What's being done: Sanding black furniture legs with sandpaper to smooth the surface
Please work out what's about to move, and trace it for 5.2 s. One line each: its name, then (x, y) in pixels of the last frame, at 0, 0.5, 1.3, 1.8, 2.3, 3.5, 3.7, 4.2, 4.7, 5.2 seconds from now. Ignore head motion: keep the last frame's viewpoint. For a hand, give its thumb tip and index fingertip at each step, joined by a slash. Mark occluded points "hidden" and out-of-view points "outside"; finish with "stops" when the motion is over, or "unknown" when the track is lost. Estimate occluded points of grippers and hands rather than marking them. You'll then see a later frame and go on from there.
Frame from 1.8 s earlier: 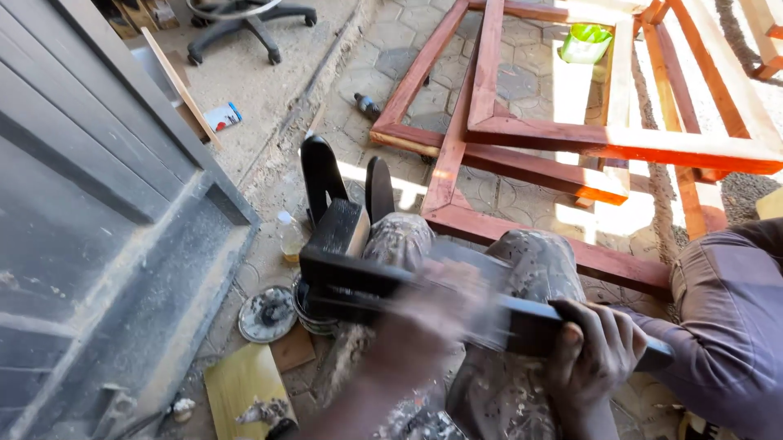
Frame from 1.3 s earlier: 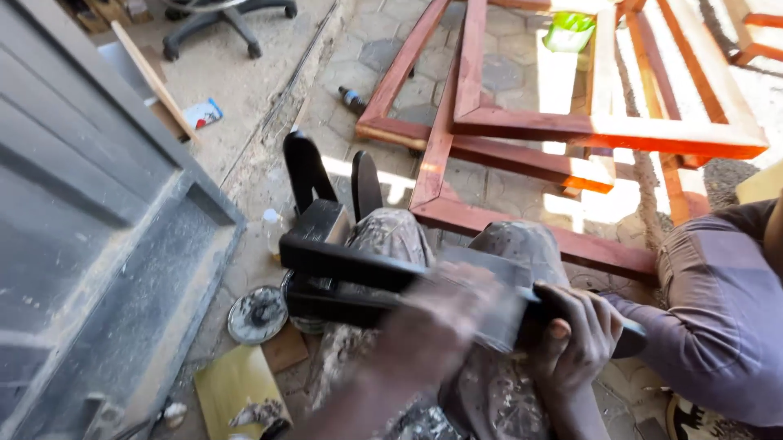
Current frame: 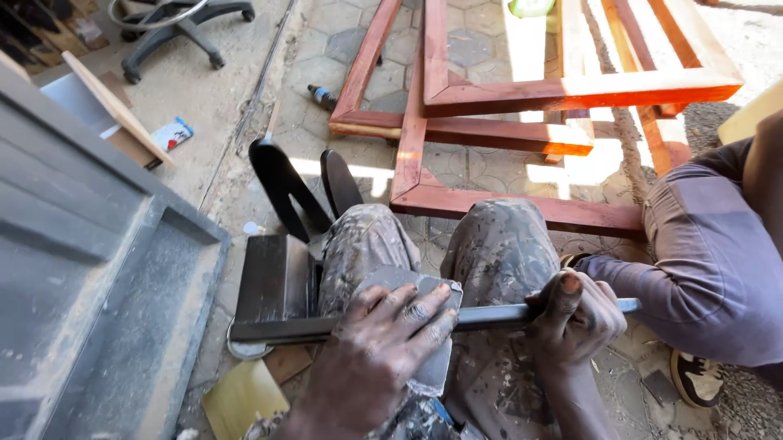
black forked wooden furniture leg: (459, 319) (434, 322) (466, 328) (460, 331) (479, 330) (451, 296) (461, 276) (451, 283) (439, 286) (455, 291)
gray sandpaper sheet: (414, 324) (355, 322) (433, 346) (428, 352) (446, 341) (312, 278) (241, 274) (275, 273) (297, 293) (235, 307)
left hand: (418, 351)/(449, 310) (356, 351)/(388, 317) (447, 340)/(445, 314) (446, 345)/(442, 320) (451, 335)/(451, 310) (328, 316)/(331, 287) (213, 299)/(224, 266) (284, 294)/(288, 282) (318, 330)/(306, 283) (235, 322)/(224, 281)
right hand: (573, 278)/(543, 305) (575, 281)/(546, 299) (570, 300)/(537, 319) (575, 308)/(540, 324) (561, 297)/(543, 314) (554, 257)/(542, 272) (546, 236)/(539, 255) (509, 249)/(529, 277) (498, 307)/(526, 243) (583, 313)/(588, 308)

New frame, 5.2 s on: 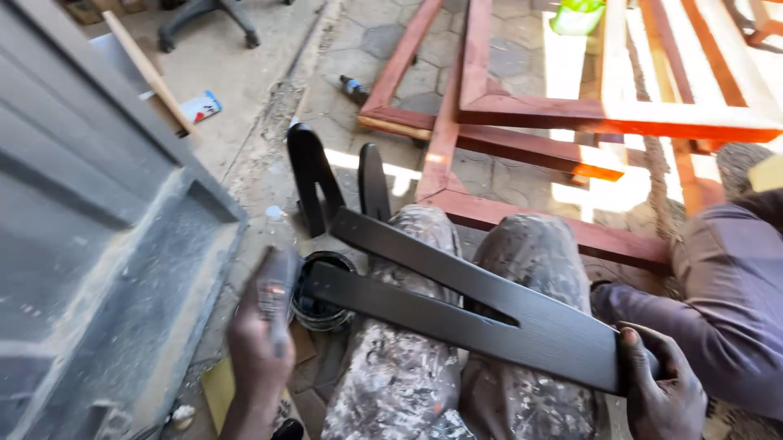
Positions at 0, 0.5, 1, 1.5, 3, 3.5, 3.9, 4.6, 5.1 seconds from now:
black forked wooden furniture leg: (489, 299) (460, 299) (463, 305) (440, 302) (469, 307) (468, 297) (464, 298) (544, 298) (557, 317)
gray sandpaper sheet: (281, 287) (531, 280) (573, 313) (571, 304) (541, 327) (426, 311) (251, 292) (403, 231) (399, 236)
left hand: (278, 302)/(274, 260) (528, 325)/(567, 305) (580, 378)/(605, 342) (549, 339)/(577, 323) (517, 371)/(583, 351) (406, 356)/(423, 316) (229, 300)/(252, 308) (406, 210)/(414, 190) (373, 232)/(395, 243)
right hand: (628, 341)/(630, 336) (678, 364)/(643, 356) (682, 379)/(630, 358) (666, 358)/(600, 348) (636, 375)/(626, 352) (494, 336)/(507, 272) (542, 326)/(586, 278) (642, 409)/(646, 375) (549, 394)/(629, 326)

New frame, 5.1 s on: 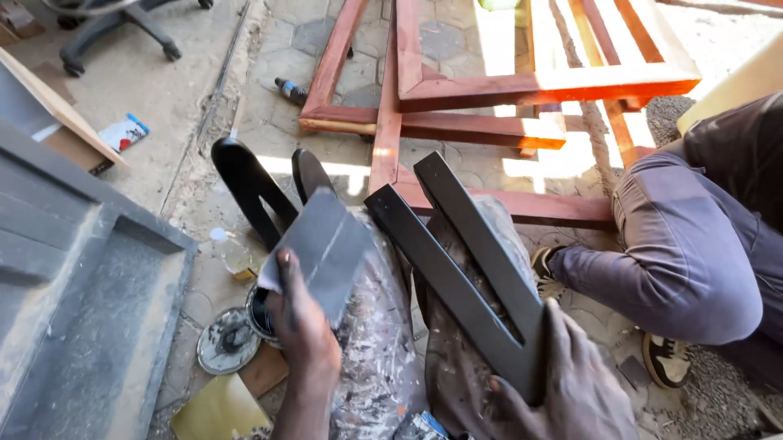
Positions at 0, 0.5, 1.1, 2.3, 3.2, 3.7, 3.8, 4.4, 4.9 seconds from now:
black forked wooden furniture leg: (495, 306) (481, 259) (488, 291) (490, 298) (489, 298) (494, 307) (493, 307) (496, 300) (496, 294)
gray sandpaper sheet: (321, 254) (482, 329) (499, 371) (419, 272) (428, 263) (451, 330) (471, 337) (429, 280) (496, 367)
left hand: (289, 256)/(320, 261) (461, 336)/(441, 301) (497, 358)/(474, 380) (425, 282)/(421, 239) (447, 272)/(441, 274) (464, 311)/(457, 306) (482, 340)/(471, 339) (438, 271)/(435, 271) (509, 355)/(499, 356)
right hand: (497, 384)/(561, 303) (491, 373)/(511, 309) (511, 367)/(518, 335) (506, 351)/(532, 300) (507, 345)/(532, 293) (514, 347)/(536, 296) (519, 352)/(539, 301) (523, 335)/(536, 285) (527, 331)/(544, 283)

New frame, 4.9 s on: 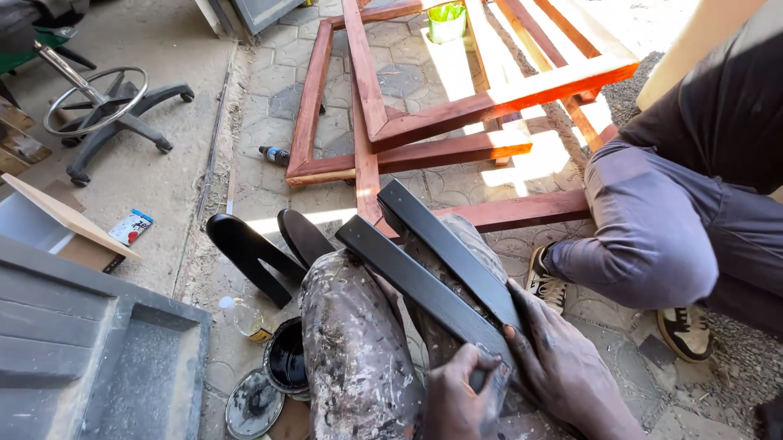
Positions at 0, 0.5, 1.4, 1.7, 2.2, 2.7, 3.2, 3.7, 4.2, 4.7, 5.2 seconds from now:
black forked wooden furniture leg: (477, 306) (477, 308) (477, 322) (479, 319) (479, 313) (482, 323) (484, 325) (481, 324) (475, 321) (470, 320) (479, 329)
gray sandpaper sheet: (489, 376) (398, 289) (398, 272) (382, 229) (413, 235) (544, 375) (585, 429) (507, 369) (571, 434) (481, 369) (556, 401)
left hand: (499, 362)/(491, 366) (405, 272)/(401, 275) (400, 252)/(395, 241) (385, 207)/(378, 204) (412, 235)/(421, 227) (539, 361)/(534, 361) (579, 424)/(566, 424) (529, 389)/(523, 387) (554, 433)/(550, 431) (481, 388)/(486, 384) (541, 404)/(545, 405)
right hand: (511, 336)/(519, 286) (521, 321)/(517, 290) (512, 340)/(535, 315) (491, 391)/(515, 305) (485, 397)/(522, 306) outside outside/(634, 424) outside/(574, 371) outside/(566, 372) outside/(559, 371) outside/(571, 374)

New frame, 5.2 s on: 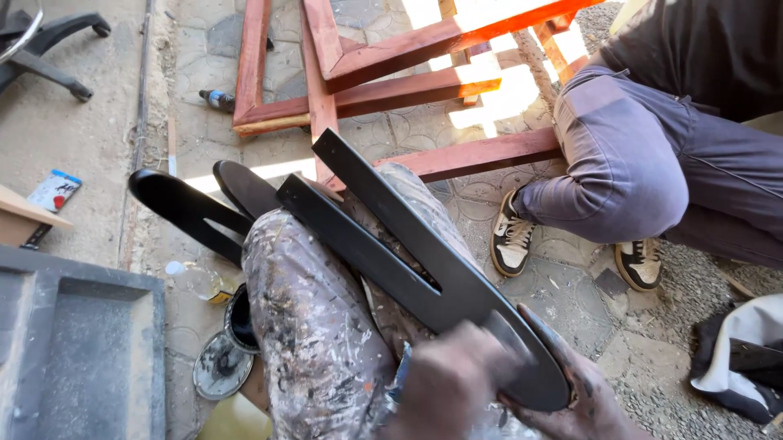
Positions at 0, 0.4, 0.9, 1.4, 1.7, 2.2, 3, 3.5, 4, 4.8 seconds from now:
black forked wooden furniture leg: (434, 275) (420, 269) (433, 264) (427, 261) (424, 269) (400, 268) (422, 271) (422, 273) (421, 266) (421, 227)
gray sandpaper sheet: (508, 340) (473, 295) (563, 390) (439, 262) (559, 417) (374, 351) (384, 315) (414, 310) (463, 333) (219, 242)
left hand: (493, 344)/(497, 345) (494, 315)/(496, 317) (535, 381)/(538, 377) (455, 280)/(458, 288) (534, 422)/(547, 416) (359, 353)/(360, 333) (390, 299)/(379, 289) (432, 315)/(430, 317) (453, 339)/(450, 347) (195, 214)/(172, 198)
right hand: (518, 392)/(524, 311) (498, 410)/(508, 333) (515, 409)/(525, 334) (510, 407)/(523, 321) (515, 388)/(513, 299) (427, 385)/(410, 279) (459, 384)/(487, 285) (454, 377)/(482, 264) (466, 375)/(481, 263) (476, 367)/(484, 265)

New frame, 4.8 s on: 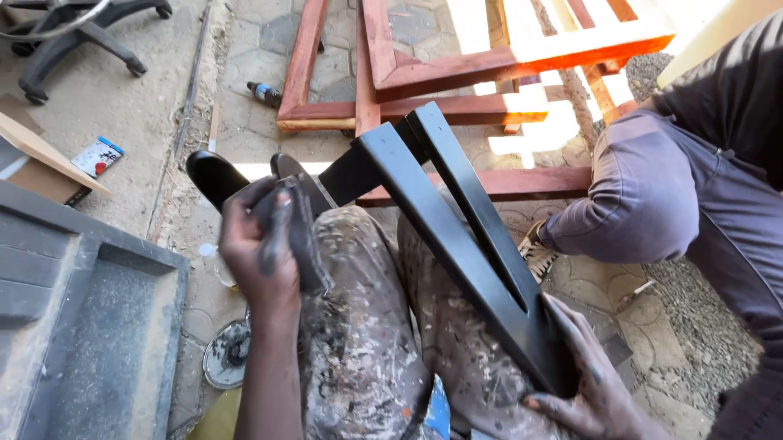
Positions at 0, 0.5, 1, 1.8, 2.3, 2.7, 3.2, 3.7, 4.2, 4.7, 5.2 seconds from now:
black forked wooden furniture leg: (483, 251) (438, 273) (441, 270) (433, 284) (426, 280) (416, 283) (424, 277) (413, 280) (423, 274) stops
gray sandpaper sheet: (300, 232) (296, 302) (293, 285) (438, 324) (345, 296) (457, 327) (216, 293) (250, 283) (255, 298) (371, 283) (414, 298)
left hand: (286, 202)/(266, 183) (292, 295)/(271, 264) (302, 265)/(294, 252) (437, 303)/(428, 306) (351, 290)/(342, 294) (447, 323)/(441, 326) (199, 269)/(196, 274) (227, 265)/(238, 263) (252, 266)/(247, 259) (365, 270)/(364, 276) (399, 287)/(396, 286)
right hand: (523, 401)/(543, 300) (490, 364)/(488, 282) (443, 335)/(455, 232) (468, 344)/(505, 247) (478, 351)/(522, 258) (481, 351)/(516, 256) (480, 330)/(524, 255) (361, 302)/(370, 224) (348, 259)/(335, 215) (381, 240)/(381, 216) (386, 232)/(391, 217)

